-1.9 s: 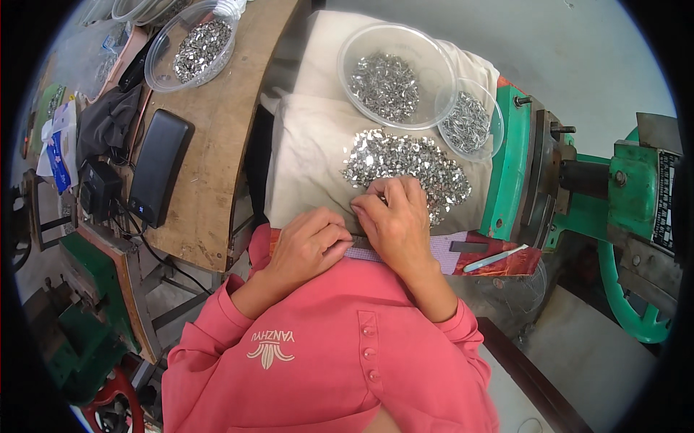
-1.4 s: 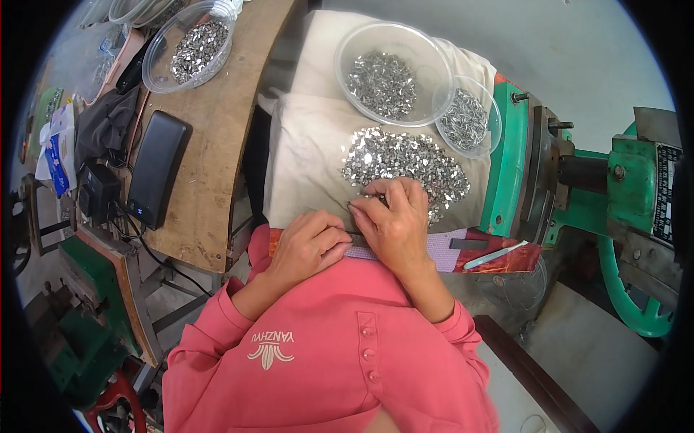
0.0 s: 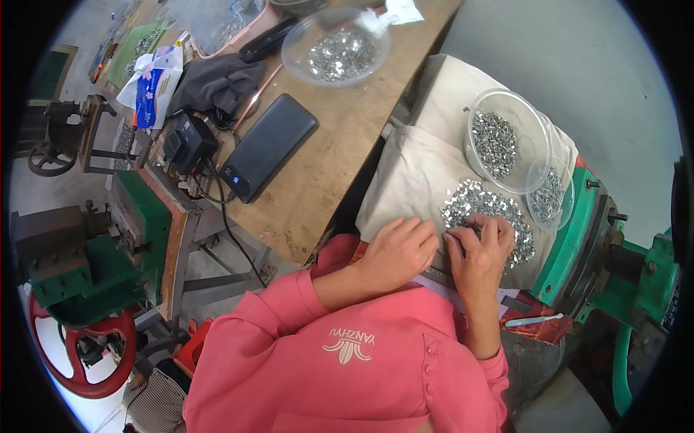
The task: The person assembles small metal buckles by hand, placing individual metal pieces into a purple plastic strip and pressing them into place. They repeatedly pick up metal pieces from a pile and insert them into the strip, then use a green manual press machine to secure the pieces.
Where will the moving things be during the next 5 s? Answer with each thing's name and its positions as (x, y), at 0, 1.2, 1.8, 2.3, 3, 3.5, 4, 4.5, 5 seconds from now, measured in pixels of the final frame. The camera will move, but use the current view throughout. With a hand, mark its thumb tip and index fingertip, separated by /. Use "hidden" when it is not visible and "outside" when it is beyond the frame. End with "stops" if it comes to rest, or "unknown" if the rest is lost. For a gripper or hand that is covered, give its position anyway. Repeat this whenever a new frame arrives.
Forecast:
left hand: (430, 254)/(429, 249) (423, 276)/(425, 270) (424, 280)/(425, 271) (427, 280)/(429, 272) (424, 281)/(426, 270) stops
right hand: (453, 239)/(458, 233) (455, 252)/(453, 243) (449, 248)/(452, 239) (453, 250)/(456, 242) (443, 277)/(449, 272) (454, 239)/(458, 234) (466, 254)/(470, 249) (450, 249)/(455, 244) (437, 285)/(441, 279)

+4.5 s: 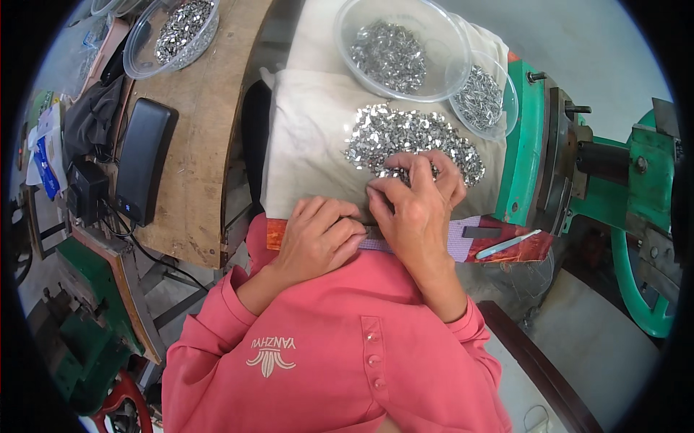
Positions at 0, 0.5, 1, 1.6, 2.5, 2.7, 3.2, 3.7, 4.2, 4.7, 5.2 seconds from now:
left hand: (358, 239)/(355, 231) (356, 244)/(352, 226) (335, 196)/(338, 183) (361, 172)/(357, 164) (329, 200)/(333, 192) (329, 200)/(335, 191) (340, 205)/(338, 198) (352, 232)/(352, 227) (358, 241)/(357, 227) (360, 239)/(358, 230) (370, 240)/(373, 230)
right hand: (376, 194)/(379, 187) (376, 239)/(377, 232) (370, 174)/(370, 168) (379, 196)/(379, 191) (385, 195)/(384, 191) (387, 200)/(390, 200) (396, 234)/(399, 228) (383, 192)/(382, 186) (392, 225)/(396, 221) (396, 217)/(398, 212) (392, 207)/(397, 200)

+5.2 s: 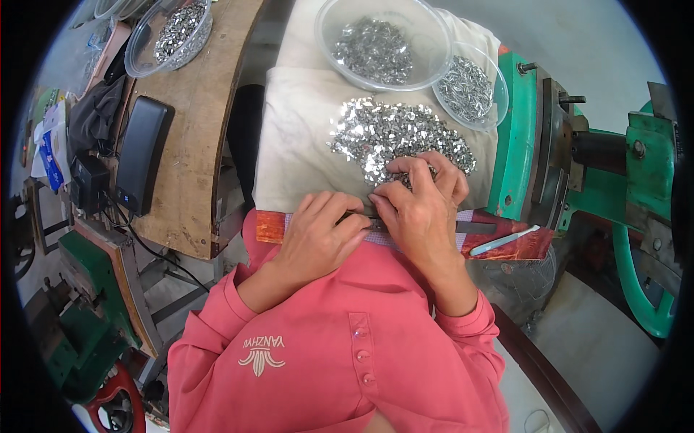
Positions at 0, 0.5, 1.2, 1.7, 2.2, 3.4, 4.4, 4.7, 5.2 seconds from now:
dark slotted metal jig bar: (371, 224) (371, 224) (371, 224) (371, 224) (357, 225) (372, 233) (366, 233) (366, 232) (354, 232)
left hand: (359, 234)/(362, 223) (368, 235)/(366, 222) (358, 237)/(355, 214) (343, 236)/(343, 220) (333, 238)/(330, 223) (361, 245)/(361, 228) (336, 238)/(335, 231) (339, 237)/(337, 229) (341, 242)/(339, 227)
right hand: (381, 201)/(386, 193) (391, 214)/(394, 210) (389, 205)/(389, 198) (393, 212)/(394, 204) (393, 213)/(394, 209) (385, 210)/(386, 204) (392, 240)/(396, 236) (390, 241)/(391, 237) (371, 243)/(367, 236)

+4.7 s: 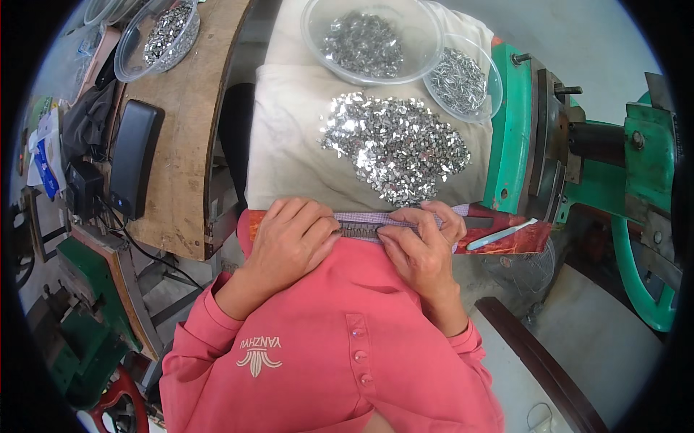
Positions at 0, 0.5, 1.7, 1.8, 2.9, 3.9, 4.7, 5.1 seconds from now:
dark slotted metal jig bar: (359, 229) (347, 229) (332, 227) (332, 227) (347, 230) (353, 212) (364, 215) (364, 215)
left hand: (332, 235)/(330, 227) (334, 240)/(332, 225) (311, 234)/(306, 226) (311, 234)/(306, 225) (327, 242)/(325, 224) (316, 220)/(318, 200) (311, 213)/(313, 183) (317, 210)/(320, 178)
right hand: (384, 237)/(385, 233) (365, 240)/(361, 233) (344, 235)/(346, 234) (344, 235)/(345, 234) (370, 243)/(366, 236) (385, 228)/(389, 213) (460, 98)/(465, 81) (430, 79)/(437, 73)

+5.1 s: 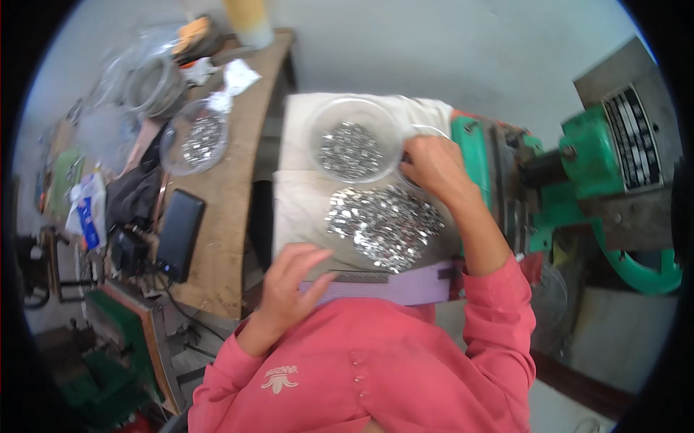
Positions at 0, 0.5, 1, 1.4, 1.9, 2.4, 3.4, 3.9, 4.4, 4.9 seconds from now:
dark slotted metal jig bar: (359, 277) (359, 277) (359, 277) (359, 277) (359, 277) (359, 277) (359, 277) (346, 275) (335, 275) (333, 274)
left hand: (329, 276)/(328, 251) (401, 231)/(406, 219) (437, 164)/(438, 153) (436, 154)/(431, 150) (441, 153)/(442, 148) (436, 154)/(435, 150) (320, 274)/(319, 257) (333, 286)/(331, 269) stops
right hand: (404, 164)/(409, 157) (414, 163)/(417, 160) (445, 154)/(440, 155) (443, 151)/(432, 150) (454, 145)/(444, 149) (448, 146)/(440, 151) (393, 232)/(393, 230) (351, 258)/(350, 254) (339, 267)/(341, 261) (334, 269)/(337, 264)

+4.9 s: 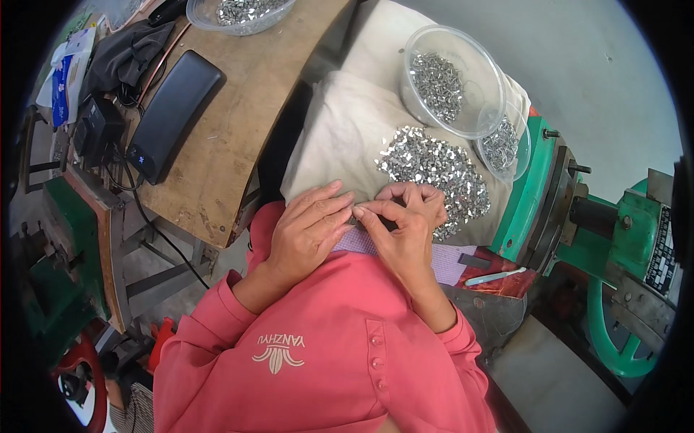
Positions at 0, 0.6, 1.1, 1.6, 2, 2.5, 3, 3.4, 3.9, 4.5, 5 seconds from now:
dark slotted metal jig bar: (359, 221) (359, 221) (357, 220) (359, 222) (360, 220) (363, 222) (367, 222) (368, 223) (371, 224) stops
right hand: (358, 213)/(364, 208) (359, 214)/(364, 206) (357, 212)/(364, 206) (360, 214)/(368, 207) (363, 218)/(372, 209) (372, 221)/(381, 213) (374, 220)/(385, 213) (381, 223)/(389, 216) (386, 225)/(394, 217) (396, 230)/(404, 222) (398, 231)/(404, 223)

